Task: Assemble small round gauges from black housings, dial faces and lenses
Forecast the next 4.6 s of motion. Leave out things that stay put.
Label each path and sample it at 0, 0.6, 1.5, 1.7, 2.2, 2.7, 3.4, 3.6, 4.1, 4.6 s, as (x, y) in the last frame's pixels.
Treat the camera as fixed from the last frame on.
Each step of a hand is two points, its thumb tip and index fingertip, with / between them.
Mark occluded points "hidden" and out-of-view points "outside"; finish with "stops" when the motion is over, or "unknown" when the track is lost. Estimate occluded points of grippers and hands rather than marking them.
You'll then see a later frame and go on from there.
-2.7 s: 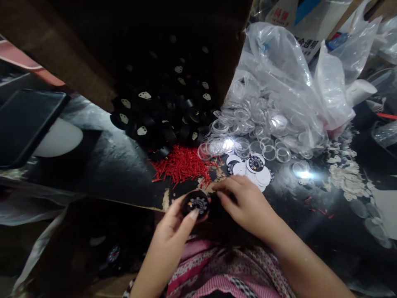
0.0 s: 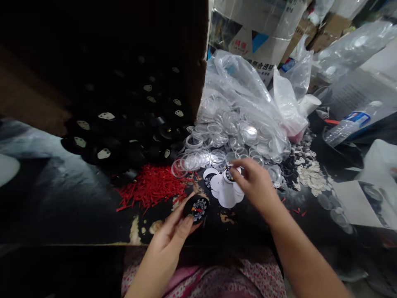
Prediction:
black round gauge housing: hidden hidden hidden (108, 186) (120, 175) (180, 221) (179, 211) (187, 211) (190, 228) (159, 223)
black printed dial face: (231, 174) (231, 174) (231, 174) (231, 174) (231, 174) (233, 173) (206, 201) (192, 208) (192, 228) (161, 222)
left hand: (192, 215)/(192, 198) (195, 209)/(199, 193) (62, 284)/(46, 252) (121, 188)/(103, 165) (103, 169)/(124, 168) (171, 214)/(176, 199) (166, 209)/(176, 194) (182, 214)/(185, 196) (195, 230)/(195, 212) (158, 223)/(161, 208)
right hand: (229, 174)/(226, 167) (205, 206)/(193, 196) (190, 218)/(188, 224) (183, 228)/(181, 236) (180, 231)/(178, 239) (224, 187)/(225, 174) (209, 198)/(203, 191) (200, 202)/(198, 200) (203, 223)/(197, 214) (195, 180)/(197, 181)

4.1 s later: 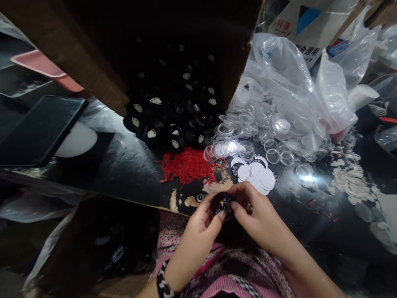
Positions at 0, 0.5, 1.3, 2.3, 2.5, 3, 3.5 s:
black round gauge housing: (222, 205) (197, 195) (192, 197) (221, 187) (223, 188) (222, 197) (224, 194)
black printed dial face: (223, 206) (197, 195) (193, 198) (224, 187) (227, 188) (229, 190) (232, 192)
left hand: (226, 207)/(225, 193) (197, 195)/(197, 184) (193, 199)/(191, 187) (221, 191)/(220, 177) (225, 194)/(224, 179) (225, 202)/(225, 188) (218, 196)/(222, 185)
right hand: (234, 203)/(229, 194) (225, 165)/(226, 166) (221, 178)/(221, 179) (229, 192)/(229, 197) (232, 194)/(231, 199) (232, 204)/(237, 215) (233, 195)/(230, 198)

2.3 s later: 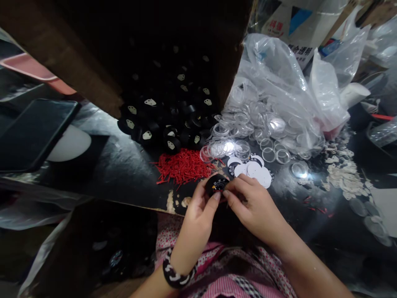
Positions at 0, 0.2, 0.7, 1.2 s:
black round gauge housing: (217, 186) (219, 187) (218, 196) (221, 193)
left hand: (218, 190)/(217, 176) (221, 193)/(220, 179) (221, 202)/(221, 187) (215, 196)/(218, 184)
right hand: (225, 191)/(225, 196) (228, 193)/(227, 198) (229, 203)/(234, 214) (229, 194)/(227, 197)

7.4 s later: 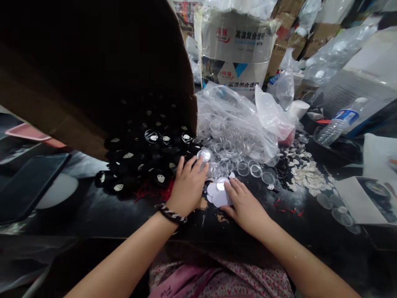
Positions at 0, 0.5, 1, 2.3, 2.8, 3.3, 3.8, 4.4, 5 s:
black round gauge housing: hidden (145, 184) (169, 200) (203, 210) (161, 210) (179, 202) (175, 211) (180, 206) (190, 204)
black printed dial face: hidden hidden (228, 194) (205, 209) (162, 210) (180, 202) (176, 211) (180, 207) (190, 204)
left hand: (207, 176)/(211, 165) (155, 188)/(148, 175) (164, 197)/(164, 192) (200, 215)/(202, 202) (163, 208)/(163, 199) (177, 205)/(179, 197) (175, 210)/(176, 204) (179, 208)/(182, 201) (187, 208)/(186, 196)
right hand: (224, 207)/(226, 184) (220, 204)/(216, 195) (227, 196)/(224, 186) (207, 208)/(210, 203) (201, 192)/(203, 191) (205, 198)/(207, 200) (201, 196)/(204, 196) (196, 203)/(196, 203) (199, 208)/(198, 212)

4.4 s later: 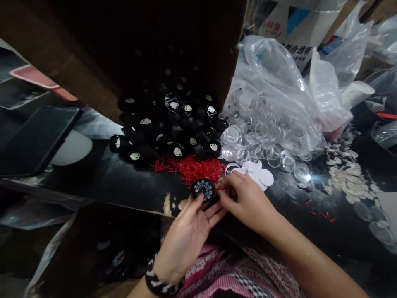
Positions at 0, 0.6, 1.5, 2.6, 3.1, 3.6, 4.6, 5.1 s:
black round gauge housing: (204, 190) (214, 189) (221, 201) (214, 189) (222, 201) (200, 232) hidden hidden
black round gauge housing: hidden hidden hidden hidden hidden hidden (181, 202) (207, 209)
black printed dial face: (204, 191) (215, 189) hidden (214, 189) hidden hidden hidden hidden
left hand: (203, 192)/(206, 184) (213, 194)/(209, 179) (224, 206)/(223, 190) (206, 188)/(215, 184) (226, 204)/(227, 187) (195, 236)/(198, 217) (178, 205)/(172, 184) (194, 198)/(204, 196)
right hand: (221, 190)/(221, 190) (227, 198)/(226, 202) (233, 205)/(234, 216) (235, 156)/(230, 152) (225, 184)/(224, 189) (234, 193)/(233, 198) (236, 184)/(238, 171) (235, 185)/(236, 178)

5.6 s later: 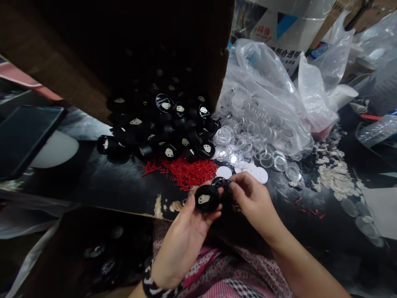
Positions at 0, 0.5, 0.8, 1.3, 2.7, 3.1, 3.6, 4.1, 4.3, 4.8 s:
black round gauge housing: (207, 199) (213, 194) (213, 199) (214, 201) (183, 200) (202, 197) (202, 202) (203, 211) (204, 203) (204, 197)
black printed dial face: (226, 187) (216, 194) (216, 200) (216, 202) (183, 200) (204, 197) (205, 202) (205, 203) (206, 204) (206, 197)
left hand: (189, 190)/(204, 184) (207, 202)/(208, 187) (206, 202)/(208, 187) (217, 207)/(216, 189) (187, 201)/(184, 184) (205, 203)/(203, 187) (205, 207)/(203, 194) (208, 218)/(204, 201) (206, 211)/(205, 193) (199, 201)/(199, 189)
right hand: (234, 181)/(230, 179) (222, 187)/(221, 186) (222, 192)/(227, 193) (218, 198)/(228, 196) (212, 202)/(212, 205) (213, 201)/(213, 206) (213, 207)/(214, 212) (213, 216)/(217, 226) (214, 211)/(215, 216) (212, 195)/(210, 198)

